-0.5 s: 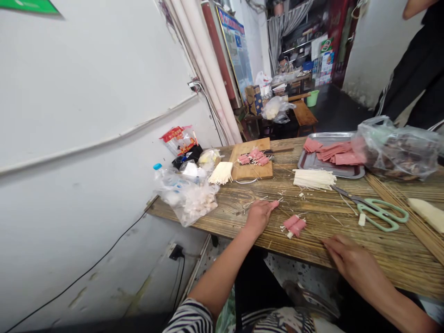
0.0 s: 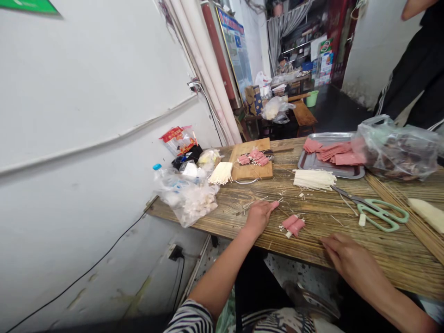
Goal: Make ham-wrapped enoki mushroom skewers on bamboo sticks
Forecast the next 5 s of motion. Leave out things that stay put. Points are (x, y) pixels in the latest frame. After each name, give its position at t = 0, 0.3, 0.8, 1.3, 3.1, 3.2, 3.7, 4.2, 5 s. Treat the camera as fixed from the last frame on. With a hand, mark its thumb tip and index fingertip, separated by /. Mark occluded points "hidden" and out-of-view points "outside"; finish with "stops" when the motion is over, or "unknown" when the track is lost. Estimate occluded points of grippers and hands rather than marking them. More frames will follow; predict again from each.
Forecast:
bamboo skewer with ham-enoki rolls: (294, 225) (292, 223) (287, 219) (282, 213) (310, 216) stops
ham-wrapped enoki roll: (273, 205) (273, 205) (273, 205) (273, 206) (301, 208) stops
thin bamboo skewer: hidden hidden hidden hidden hidden hidden outside (362, 242) (357, 244)
left hand: (277, 207)/(281, 205) (276, 207)/(280, 205) (275, 207)/(280, 204) (275, 207)/(279, 205) (304, 218)/(302, 208) (309, 222)/(306, 206) (311, 222)/(305, 205) (310, 220)/(306, 204) (312, 221)/(310, 212)
right hand: (324, 244)/(322, 250) (321, 241)/(319, 248) (315, 235)/(312, 243) (308, 229)/(305, 235) outside outside outside (431, 297)/(401, 263) (420, 303)/(399, 272)

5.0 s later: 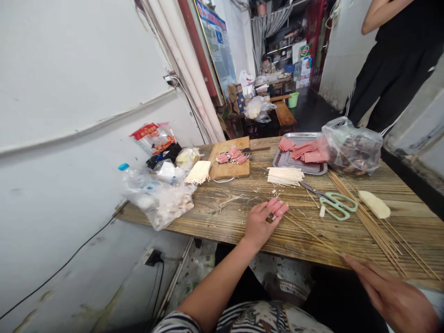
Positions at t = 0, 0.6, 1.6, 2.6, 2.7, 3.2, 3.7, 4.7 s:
thin bamboo skewer: (317, 233) (316, 233) (313, 232) (308, 226) (307, 226) (307, 224) (304, 223) (299, 219)
right hand: (361, 279)/(346, 254) (357, 275)/(339, 251) (347, 270)/(330, 249) (339, 259)/(323, 243) (339, 258)/(323, 242) (335, 253)/(319, 238) (331, 249)/(315, 235) (319, 238)/(304, 228)

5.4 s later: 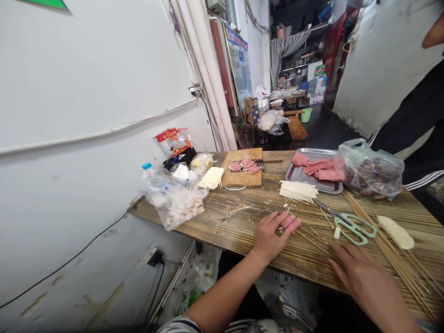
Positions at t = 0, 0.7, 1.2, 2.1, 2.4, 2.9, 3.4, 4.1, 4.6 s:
bamboo skewer with ham-enoki rolls: (291, 224) (289, 223) (274, 203) (249, 164) stops
ham-wrapped enoki roll: (284, 217) (282, 218) (265, 198) hidden hidden hidden hidden hidden hidden
pink ham slice: hidden hidden hidden hidden hidden (325, 173) (334, 163) (279, 240) (280, 244)
left hand: (290, 227)/(287, 215) (257, 214)/(259, 207) (257, 214)/(258, 206) (260, 217)/(264, 209) (261, 216)/(263, 210) (262, 218)/(264, 211) (262, 217)/(264, 210) (255, 222)/(258, 214) (254, 221)/(258, 214)
right hand: (333, 258)/(329, 247) (330, 258)/(342, 271) unknown

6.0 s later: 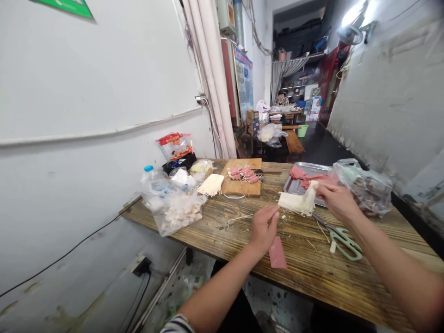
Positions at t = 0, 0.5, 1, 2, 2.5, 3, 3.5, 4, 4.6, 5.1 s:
small bunch of enoki mushrooms: hidden (303, 220) (301, 227) (305, 234) (282, 236) (278, 248) (278, 253) (277, 255) (278, 255) hidden
left hand: (278, 215)/(282, 208) (311, 217)/(309, 228) (308, 231)/(301, 239) (302, 229)/(303, 236) (278, 237)/(286, 242) (281, 251)/(280, 251) (276, 258)/(280, 259) (276, 269)/(279, 262) (280, 267)/(281, 262) (278, 254)/(281, 256)

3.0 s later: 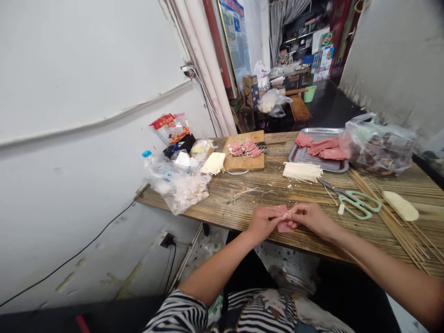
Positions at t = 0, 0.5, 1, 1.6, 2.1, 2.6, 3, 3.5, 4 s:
pink ham slice: (284, 223) (284, 219) (282, 217) (282, 216) stops
left hand: (287, 218)/(287, 218) (283, 224)/(287, 225) (284, 233)/(286, 228) (287, 231)/(288, 227) (285, 220)/(288, 222) (285, 225)/(285, 221) (287, 221)/(288, 221) (285, 221)/(285, 221) (284, 221)/(284, 220)

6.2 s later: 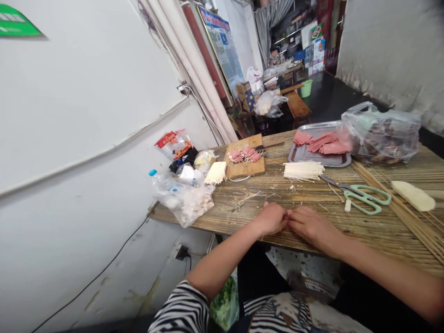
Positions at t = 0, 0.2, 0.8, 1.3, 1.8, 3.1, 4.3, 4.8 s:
pink ham slice: (287, 217) (287, 217) (284, 217) (283, 218) (283, 216) (283, 214) (283, 208) (285, 207)
left hand: (287, 223)/(285, 226) (285, 223)/(285, 227) (288, 225)/(288, 224) (289, 223)/(289, 223) (287, 218)/(288, 219) (287, 216)/(287, 217) (286, 210)/(286, 213) (286, 209)/(288, 209)
right hand: (291, 225)/(287, 227) (292, 228)/(284, 226) (283, 222)/(287, 227) (284, 219)/(288, 222) (283, 219)/(287, 224) (283, 214)/(290, 219) (282, 210)/(289, 215) (288, 204)/(287, 205)

